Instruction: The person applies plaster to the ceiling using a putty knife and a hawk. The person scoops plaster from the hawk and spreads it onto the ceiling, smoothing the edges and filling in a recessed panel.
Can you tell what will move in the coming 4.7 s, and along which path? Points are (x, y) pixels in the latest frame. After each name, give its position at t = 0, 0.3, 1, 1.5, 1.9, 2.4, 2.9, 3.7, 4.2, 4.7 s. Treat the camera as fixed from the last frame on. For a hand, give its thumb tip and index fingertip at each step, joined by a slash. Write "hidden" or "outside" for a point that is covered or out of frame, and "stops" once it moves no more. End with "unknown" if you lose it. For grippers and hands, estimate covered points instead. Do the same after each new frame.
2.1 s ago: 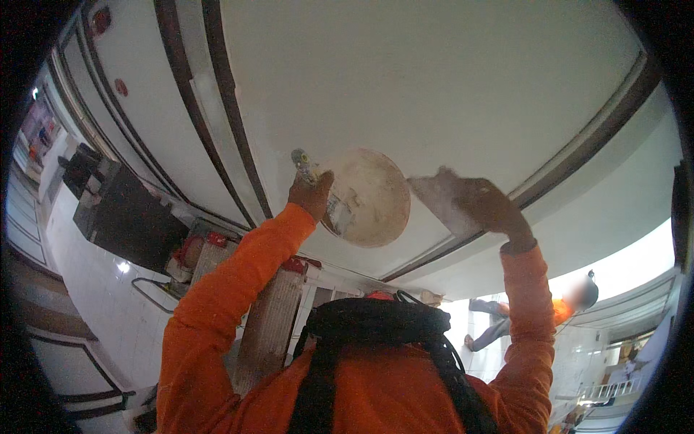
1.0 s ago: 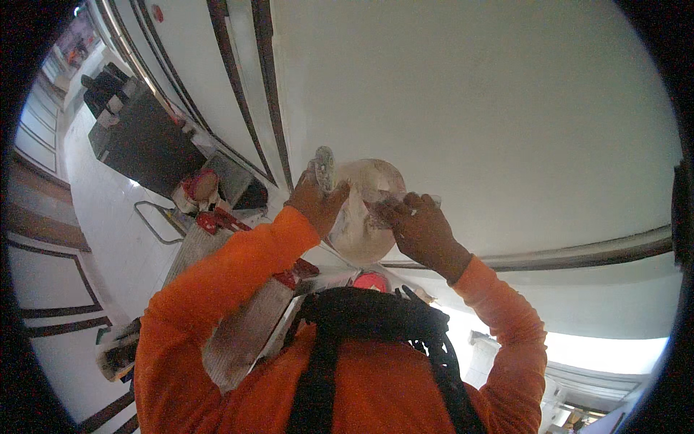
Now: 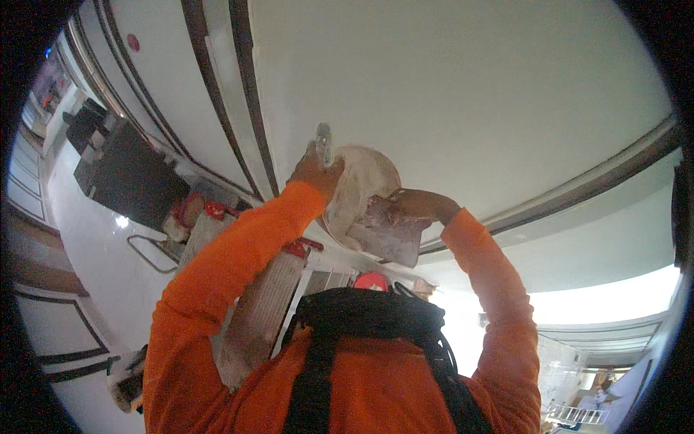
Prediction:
wide plaster scraper: (388, 232) (435, 207) (655, 105) hidden (645, 101) hidden hidden hidden hidden hidden
left hand: (343, 160)/(320, 143) (344, 172)/(321, 147) (332, 154)/(320, 151) (341, 165)/(324, 145) (340, 167)/(320, 146) (331, 160)/(315, 143) (341, 167)/(321, 146) (333, 165)/(326, 148) (329, 162)/(317, 147) (344, 170)/(327, 143)
right hand: (382, 219)/(384, 219) (461, 208)/(451, 204) unknown

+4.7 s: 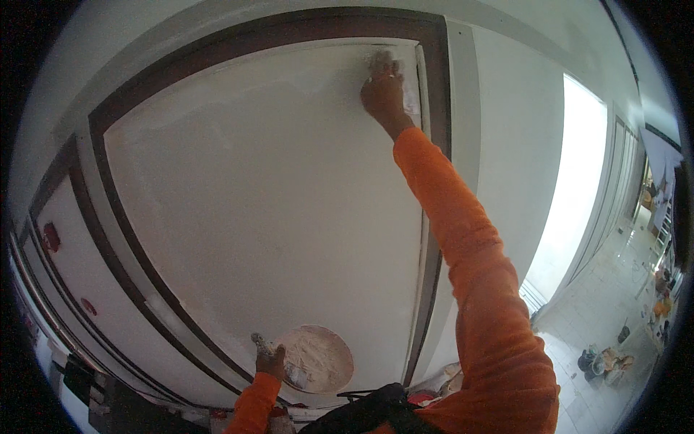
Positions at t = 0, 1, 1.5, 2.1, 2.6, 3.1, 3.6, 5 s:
wide plaster scraper: (395, 78) (404, 65) (392, 62) (321, 78) (376, 80) (410, 64) (275, 71) (401, 108)
right hand: (371, 80)/(387, 54) (381, 72)/(398, 47) (372, 78)/(387, 52) (321, 98)/(320, 71) (341, 74)/(363, 49) (384, 71)/(395, 58) (270, 91)/(269, 79) (406, 120)/(382, 99)

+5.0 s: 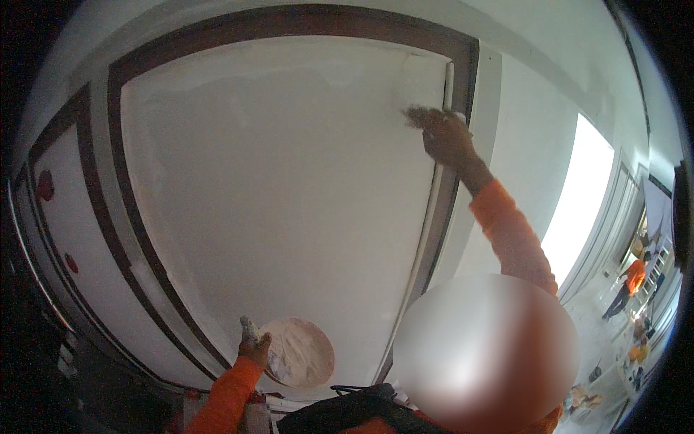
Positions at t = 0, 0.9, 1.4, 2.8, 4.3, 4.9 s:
round plaster bowl with small putty knife: (295, 353) (300, 348) (297, 348) (294, 351) (327, 343) (298, 347)
wide plaster scraper: (428, 117) (402, 86) (439, 89) (316, 88) hidden (427, 97)
left hand: (270, 337)/(246, 322) (274, 331)/(251, 314) (269, 329)/(259, 322) (268, 333)/(255, 328) (307, 327)/(289, 315) (268, 328)/(256, 323)
right hand: (431, 129)/(413, 105) (368, 74)/(395, 55) (417, 85)/(444, 70) (316, 112)/(315, 80) (425, 150)/(434, 123) (399, 92)/(423, 69)

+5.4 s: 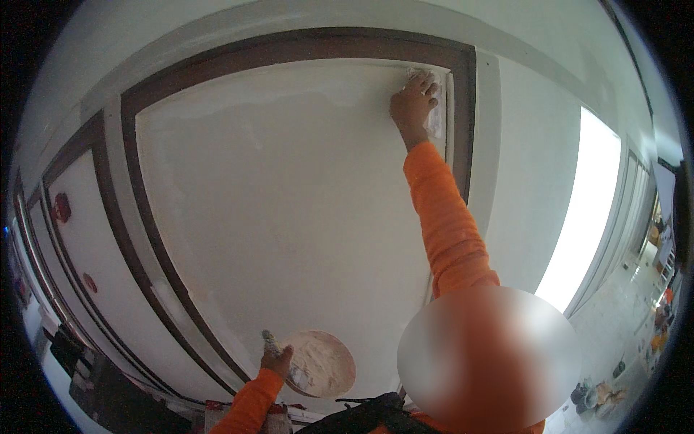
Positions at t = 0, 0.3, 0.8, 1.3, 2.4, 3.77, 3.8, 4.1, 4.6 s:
round plaster bowl with small putty knife: (318, 363) (317, 365) (316, 358) (317, 356) (315, 358) (300, 354) (307, 353) (317, 353) (307, 354)
wide plaster scraper: (427, 100) (329, 99) (399, 257) (333, 329) (335, 372) (419, 203) (427, 205) (432, 217) (417, 280)
left hand: (288, 348)/(271, 340) (289, 346)/(274, 338) (277, 348)/(277, 350) (290, 342)/(286, 347) (290, 341)/(284, 345) (272, 341)/(266, 351) (269, 341)/(263, 350) (282, 337)/(271, 347) (276, 342)/(270, 346)
right hand: (396, 90)/(423, 71) (322, 122)/(328, 91) (431, 239)/(422, 236) (347, 337)/(333, 331) (337, 372)/(331, 370) (415, 216)/(430, 193) (412, 215)/(427, 193) (411, 228)/(431, 207) (424, 282)/(427, 272)

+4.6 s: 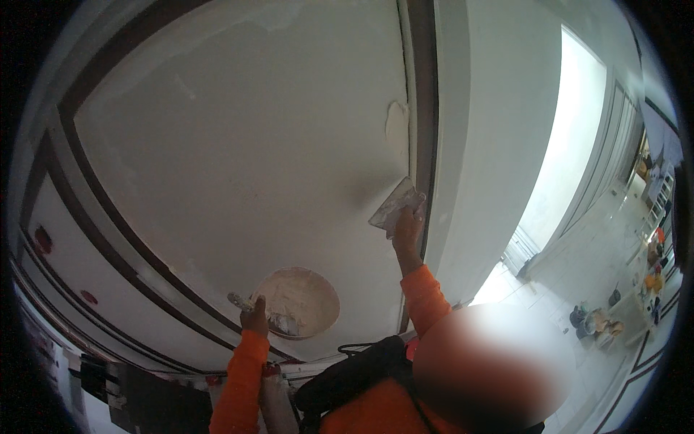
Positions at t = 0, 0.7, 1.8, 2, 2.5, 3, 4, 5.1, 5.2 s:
wide plaster scraper: (397, 206) (386, 104) (392, 158) (392, 195) (397, 198) (363, 58) (384, 63) (363, 29) (363, 51)
right hand: (405, 207)/(407, 196) (388, 77)/(388, 81) (370, 158)/(387, 133) (376, 215)/(391, 192) (399, 185)/(403, 178) (358, 46)/(369, 42) (351, 61)/(378, 40) (378, 47)/(366, 26) (382, 69)/(368, 47)

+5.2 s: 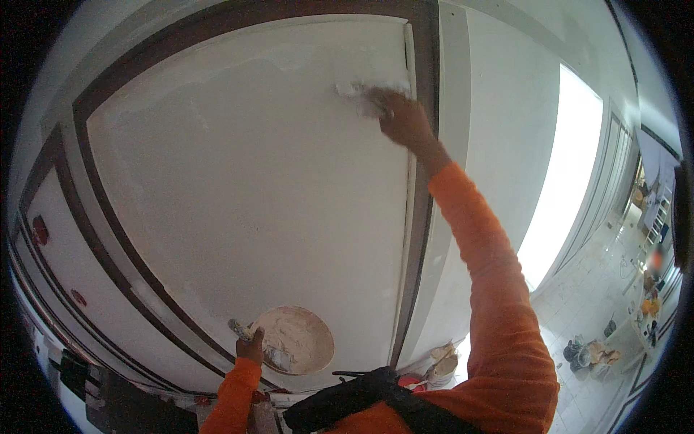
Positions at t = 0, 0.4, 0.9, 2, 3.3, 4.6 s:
wide plaster scraper: (369, 97) (378, 171) (444, 65) (394, 75) (379, 196) (375, 150)
left hand: (261, 329)/(250, 334) (262, 323)/(259, 326) (270, 326)/(262, 322) (264, 326)/(257, 328) (265, 333)/(251, 341) (258, 333)/(247, 332)
right hand: (385, 116)/(374, 93) (397, 189)/(383, 167) (450, 83)/(449, 73) (408, 100)/(392, 72) (384, 220)/(382, 194) (384, 177)/(379, 146)

